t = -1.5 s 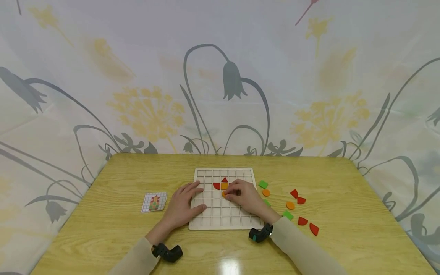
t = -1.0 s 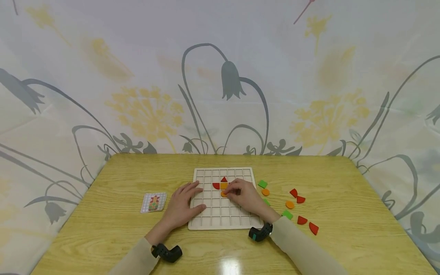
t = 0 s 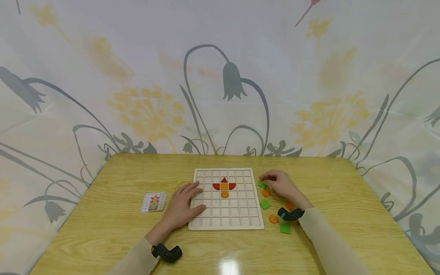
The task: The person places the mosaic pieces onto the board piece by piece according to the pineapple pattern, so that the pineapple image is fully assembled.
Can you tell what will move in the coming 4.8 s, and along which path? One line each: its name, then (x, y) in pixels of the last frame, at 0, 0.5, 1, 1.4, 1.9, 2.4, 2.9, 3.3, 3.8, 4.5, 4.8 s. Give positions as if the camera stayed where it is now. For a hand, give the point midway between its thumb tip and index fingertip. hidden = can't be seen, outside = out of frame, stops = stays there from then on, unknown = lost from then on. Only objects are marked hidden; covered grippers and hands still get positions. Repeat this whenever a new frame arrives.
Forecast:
red quarter-circle mosaic piece: (294, 194) (294, 194) (294, 194) (294, 194) (287, 189) (280, 188) (277, 187) (278, 187) (277, 184) (238, 189) (234, 193)
right hand: (262, 179) (264, 182) (265, 183) (279, 181) (289, 190) (282, 189) (277, 187) (277, 188) (273, 186) (241, 189) (236, 191)

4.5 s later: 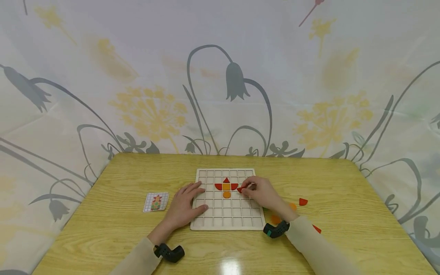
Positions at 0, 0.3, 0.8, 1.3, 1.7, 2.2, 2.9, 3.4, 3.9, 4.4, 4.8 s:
red quarter-circle mosaic piece: (304, 223) (304, 223) (304, 223) (304, 223) (304, 223) (304, 223) (303, 221) (284, 207) (252, 199) (225, 190) (219, 193)
right hand: (243, 189) (238, 192) (238, 195) (245, 189) (280, 192) (302, 217) (304, 219) (285, 205) (251, 198) (228, 189) (222, 191)

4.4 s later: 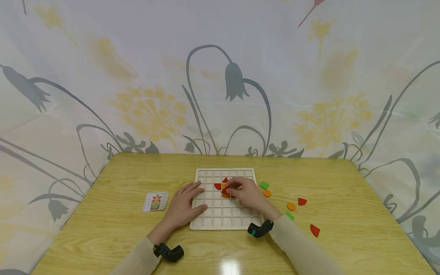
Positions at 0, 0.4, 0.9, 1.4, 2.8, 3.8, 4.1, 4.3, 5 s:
red quarter-circle mosaic piece: (225, 190) (218, 193) stops
green square mosaic piece: (264, 185) (264, 185) (264, 185) (264, 185) (264, 185) (268, 182) (268, 180) (263, 179) (238, 194)
right hand: (228, 189) (221, 191) (220, 192) (220, 192) (272, 183) (268, 180) (269, 177) (264, 179) (239, 195)

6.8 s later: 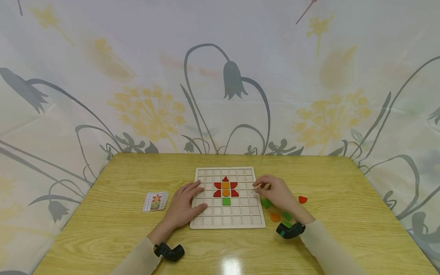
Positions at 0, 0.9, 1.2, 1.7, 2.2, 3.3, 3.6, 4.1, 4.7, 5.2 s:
orange round mosaic piece: hidden (270, 190) (270, 190) (273, 187) (270, 184) (238, 202) stops
right hand: (256, 188) (269, 188) (270, 188) (273, 185) (270, 184) (238, 203) (238, 202) (237, 203) (253, 194) (287, 194)

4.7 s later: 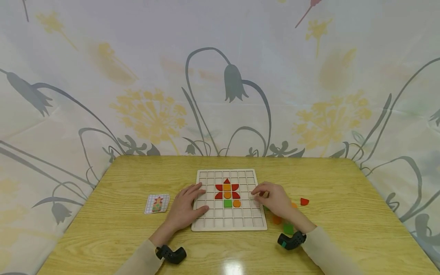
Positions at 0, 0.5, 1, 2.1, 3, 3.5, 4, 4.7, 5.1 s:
orange round mosaic piece: (294, 205) (294, 205) (294, 205) (292, 194) (245, 199) (222, 203) stops
right hand: (255, 196) (289, 196) (295, 203) (290, 191) (245, 198) (222, 204) (221, 205) (226, 197) (248, 192)

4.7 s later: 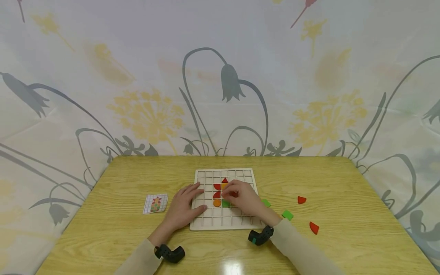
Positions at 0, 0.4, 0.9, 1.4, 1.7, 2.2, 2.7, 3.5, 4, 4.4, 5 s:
orange round mosaic piece: (274, 218) (274, 218) (274, 218) (274, 218) (274, 217) (274, 216) (276, 210) (257, 203) (231, 211) (228, 210) (226, 210)
right hand: (224, 196) (246, 191) (271, 201) (273, 213) (274, 215) (275, 214) (279, 210) (257, 203) (233, 211) (229, 212) (228, 212)

